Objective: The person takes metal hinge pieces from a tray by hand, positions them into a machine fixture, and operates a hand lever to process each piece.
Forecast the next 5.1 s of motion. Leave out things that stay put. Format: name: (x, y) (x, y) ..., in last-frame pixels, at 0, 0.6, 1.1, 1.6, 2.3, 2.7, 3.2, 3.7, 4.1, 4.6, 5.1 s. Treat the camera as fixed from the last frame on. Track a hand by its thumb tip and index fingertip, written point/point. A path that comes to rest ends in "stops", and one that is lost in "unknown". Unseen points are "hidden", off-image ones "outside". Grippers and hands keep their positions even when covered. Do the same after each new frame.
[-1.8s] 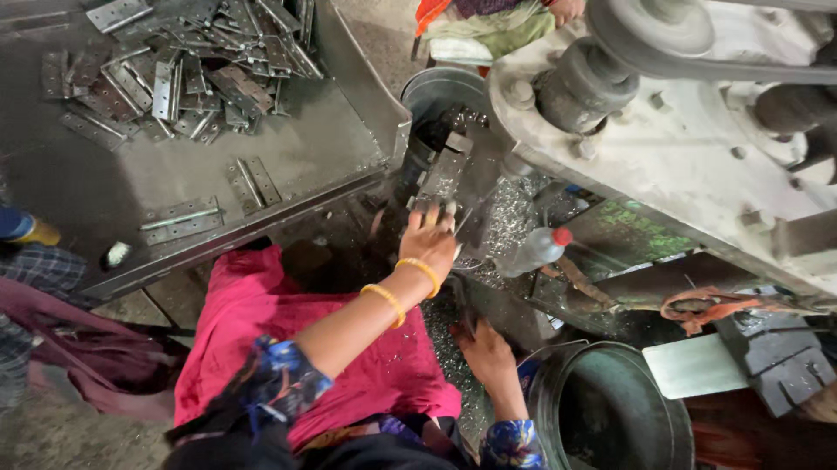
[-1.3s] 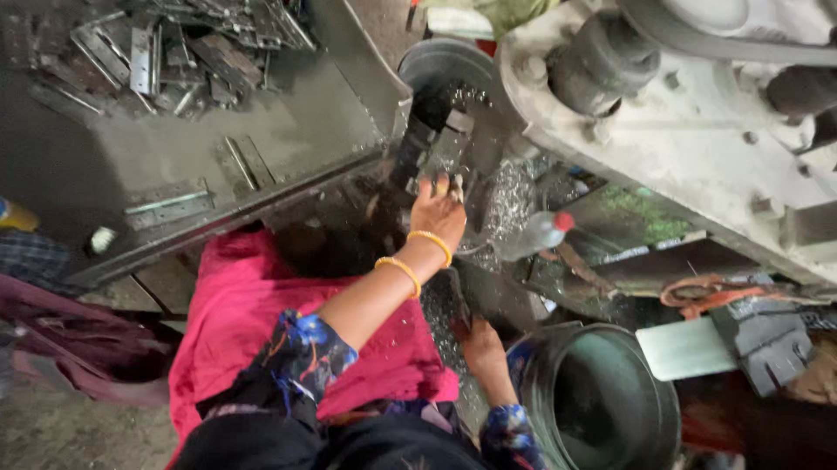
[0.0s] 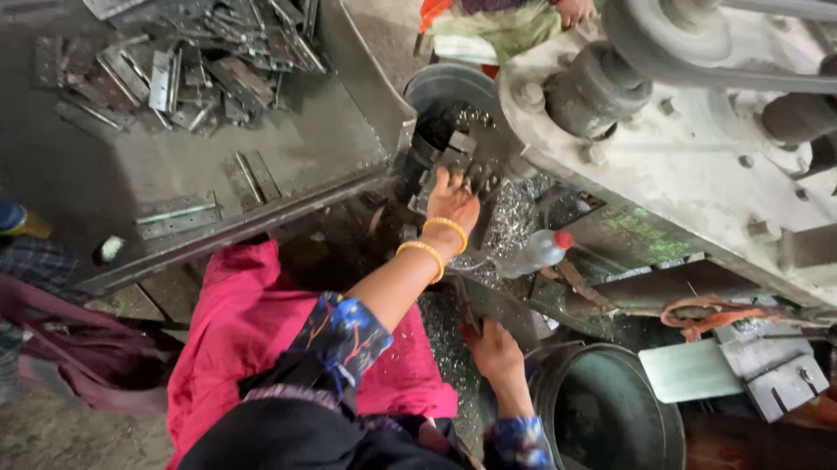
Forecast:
metal hand lever: (467, 311) (462, 324) (458, 334) (467, 336) (465, 329) (463, 313) (456, 319) (469, 310) (468, 313) (464, 325) (466, 313)
steel hinge: (251, 179) (251, 179) (203, 215) (271, 179) (376, 171) (450, 225) (461, 199) (470, 190) (472, 177) (467, 215) (470, 205)
left hand: (465, 211)/(461, 207) (479, 204)/(474, 190) (222, 186)/(211, 179) (302, 179)/(260, 150) (367, 169)/(366, 150) (457, 249)/(452, 219) (458, 223)/(459, 200) (457, 217)/(463, 196) (464, 206)/(469, 183) (458, 257)/(454, 218) (474, 237)/(469, 235)
right hand: (463, 335)/(479, 337) (451, 340)/(466, 340) (450, 346)/(471, 330) (456, 352)/(476, 332) (452, 337)/(477, 320) (456, 330)/(480, 314) (452, 338)/(465, 338) (476, 335)/(486, 331) (468, 334)/(481, 335) (475, 319)/(501, 308) (465, 321)/(476, 315)

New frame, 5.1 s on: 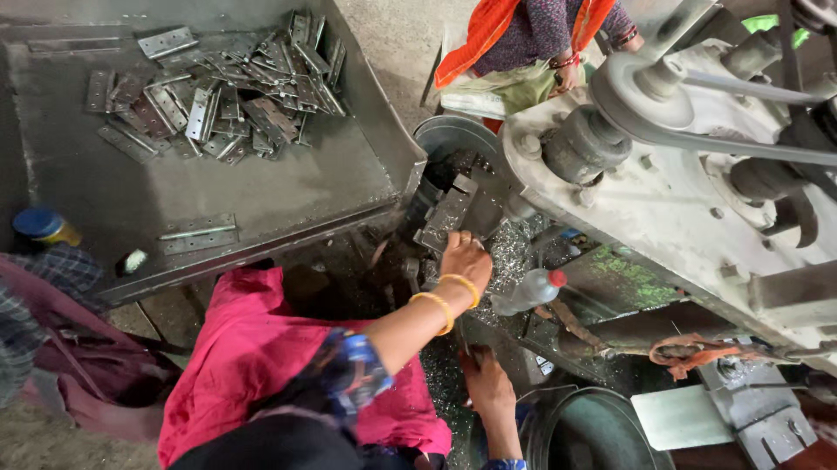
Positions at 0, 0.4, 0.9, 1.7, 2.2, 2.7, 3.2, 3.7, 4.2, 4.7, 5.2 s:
metal hand lever: (466, 347) (464, 333) (467, 350) (465, 357) (469, 360) (482, 386) (475, 381) (473, 366) (471, 349) (457, 354) (450, 356)
steel hinge: (473, 244) (465, 239) (459, 244) (471, 231) (486, 218) (485, 224) (485, 224) (485, 224) (485, 224) (485, 224) hidden
steel hinge: (197, 234) (197, 234) (197, 234) (197, 234) (197, 234) (197, 234) (269, 216) (439, 243) (464, 254) (469, 243) (469, 229)
left hand: (476, 274)/(470, 272) (460, 262)/(458, 250) (454, 275)/(457, 253) (459, 252)/(464, 236) (474, 247)/(478, 227) (292, 235)/(293, 235) (272, 243)/(258, 222) (437, 243)/(433, 236) (469, 274)/(460, 251) (464, 263)/(469, 238) (465, 255)/(471, 233)
right hand: (464, 354)/(475, 350) (466, 346)/(480, 338) (476, 350)/(481, 373) (481, 360)/(485, 380) (476, 369)/(487, 357) (504, 370)/(529, 365) (498, 359)/(522, 344) (487, 348)/(512, 344) (473, 351)/(486, 352) (474, 373)/(474, 349) (451, 374)/(459, 380)

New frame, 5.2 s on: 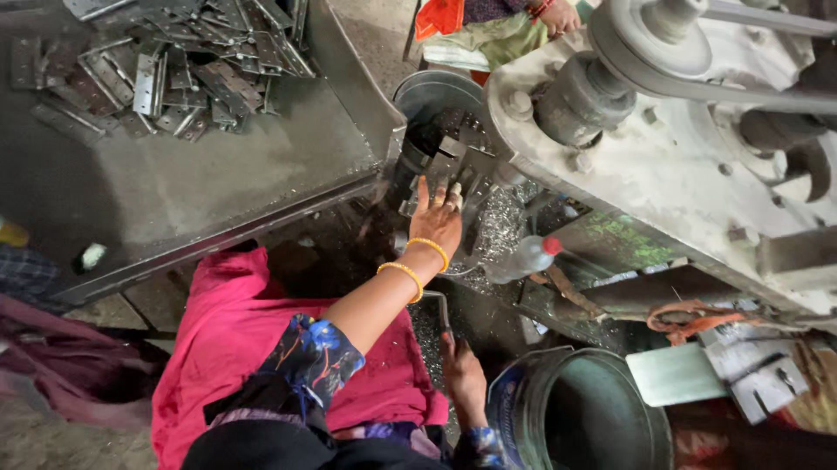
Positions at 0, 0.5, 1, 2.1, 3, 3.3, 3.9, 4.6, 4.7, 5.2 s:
metal hand lever: (446, 324) (449, 330) (463, 329) (455, 316) (448, 322) (457, 318) (456, 325) (480, 325) (480, 323) (470, 322)
steel hinge: (455, 193) (459, 189) (465, 199) (445, 214) (453, 194) (461, 193) (470, 192) (458, 174) stops
steel hinge: hidden hidden hidden hidden hidden hidden hidden (238, 107) (238, 105) (276, 159)
left hand: (454, 221)/(460, 198) (448, 213)/(459, 188) (467, 244)/(471, 227) (444, 235)/(443, 219) (450, 222)/(450, 208) (450, 216)/(450, 201) (478, 209)/(470, 190) (241, 113)/(238, 103) (243, 117)/(243, 111) (272, 186)/(265, 151)
right hand: (447, 342)/(457, 346) (451, 348)/(465, 346) (486, 305)/(507, 287) (469, 324)/(471, 335) (463, 335)/(466, 328) (468, 344)/(474, 325) (457, 347)/(462, 351) (490, 321)/(498, 311) (490, 320)/(500, 309) (471, 332)/(495, 314)

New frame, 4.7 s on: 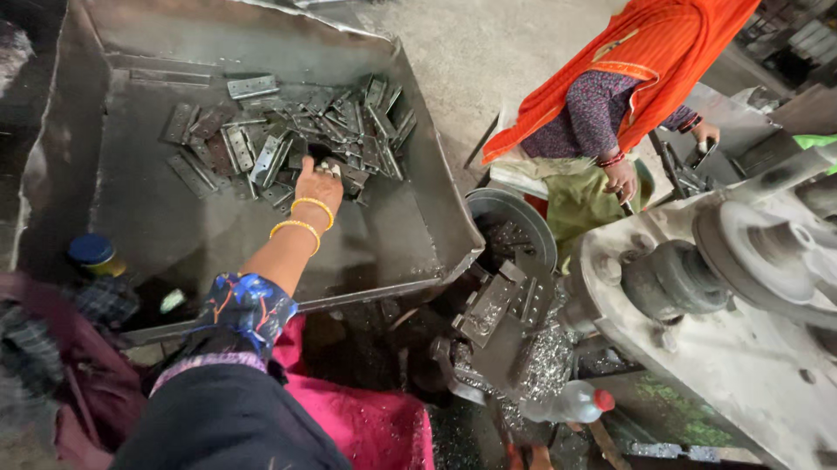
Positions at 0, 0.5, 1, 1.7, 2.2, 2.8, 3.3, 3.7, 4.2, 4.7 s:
metal hand lever: (502, 435) (499, 439) (504, 437) (499, 419) (479, 422) (488, 418) (476, 432) (474, 433) (487, 427) (492, 437)
steel hinge: (327, 176) (351, 239) (358, 249) (498, 334) (508, 315) (527, 303) (530, 299) (535, 289) (503, 358) (502, 341)
steel hinge: hidden (322, 263) (329, 258) (340, 250) stops
left hand: (329, 188)/(329, 182) (341, 256)/(344, 225) (351, 249)/(354, 242) (493, 365)/(489, 319) (503, 341)/(503, 311) (507, 320)/(514, 298) (505, 318)/(509, 300) (512, 315)/(518, 290) (485, 373)/(494, 362) (490, 360)/(489, 340)
right hand: (513, 435)/(524, 425) (499, 449)/(526, 434) (500, 448)/(525, 440) (494, 438)/(513, 424) (481, 448)/(493, 452) (487, 449)/(496, 454) (468, 454)/(479, 458) (467, 455)/(476, 463) (479, 439)/(503, 432) (482, 453)/(503, 442)

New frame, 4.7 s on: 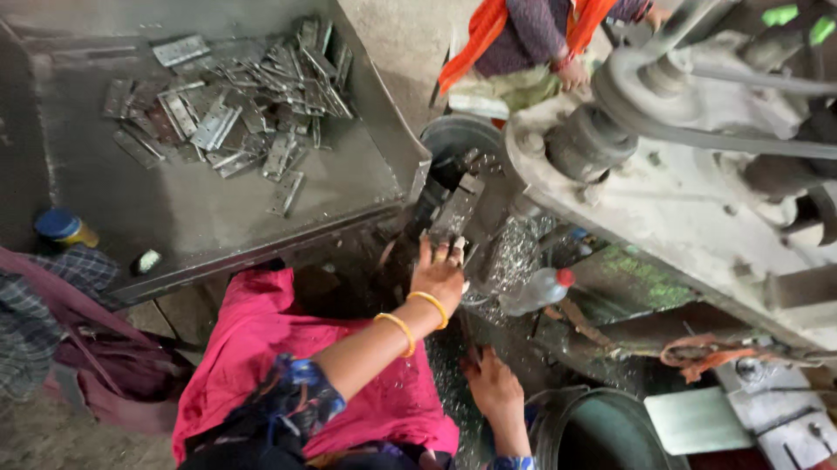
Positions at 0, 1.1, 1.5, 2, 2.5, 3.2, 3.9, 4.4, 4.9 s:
metal hand lever: (472, 347) (468, 353) (461, 351) (468, 342) (456, 355) (479, 341) (507, 365) (480, 336) (473, 327)
steel hinge: (458, 252) (464, 240) (465, 235) (473, 224) (472, 213) stops
steel hinge: (286, 193) (286, 193) (286, 193) (286, 193) (286, 193) (272, 185) (363, 337) (451, 277) (465, 237)
left hand: (457, 277)/(456, 260) (463, 257)/(465, 238) (462, 256)/(465, 240) (461, 252)/(465, 237) (466, 242)/(467, 225) (274, 196)/(271, 188) (384, 329)/(399, 289) (467, 288)/(471, 266) (462, 261)/(461, 235)
right hand: (465, 363)/(485, 351) (465, 365)/(480, 363) (456, 372)/(467, 373) (461, 368)/(477, 374) (455, 378)/(457, 367) (491, 328)/(513, 324) (399, 338)/(395, 324) (481, 344)/(497, 333) (474, 343)/(487, 330)

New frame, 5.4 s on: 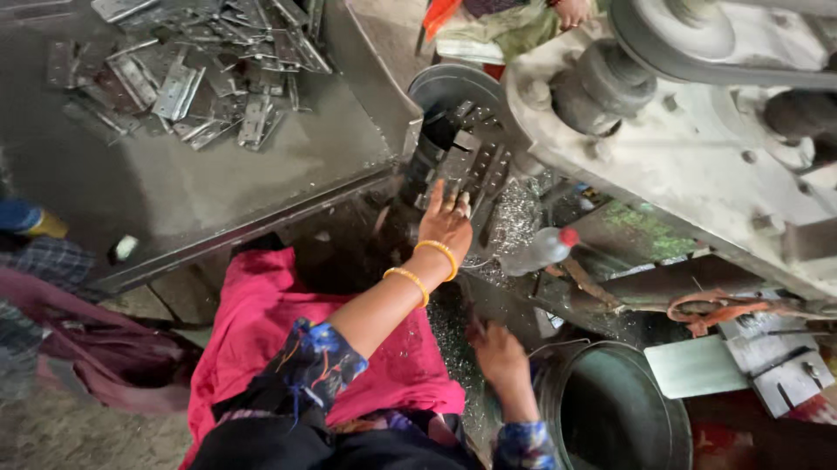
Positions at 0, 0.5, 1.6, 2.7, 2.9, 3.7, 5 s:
steel hinge: (468, 204) (471, 195) (472, 174) (456, 205) (459, 201) (459, 189) (470, 179)
left hand: (458, 224)/(463, 200) (464, 219)/(467, 198) (468, 198)/(474, 175) (456, 239)/(458, 220) (451, 235)/(455, 215) (464, 212)/(469, 192) (469, 200)/(469, 189)
right hand: (468, 332)/(483, 329) (472, 333)/(487, 339) (456, 336)/(469, 340) (466, 321)/(490, 301) (469, 322)/(487, 311) (460, 331)/(473, 336) (473, 347)/(483, 341)

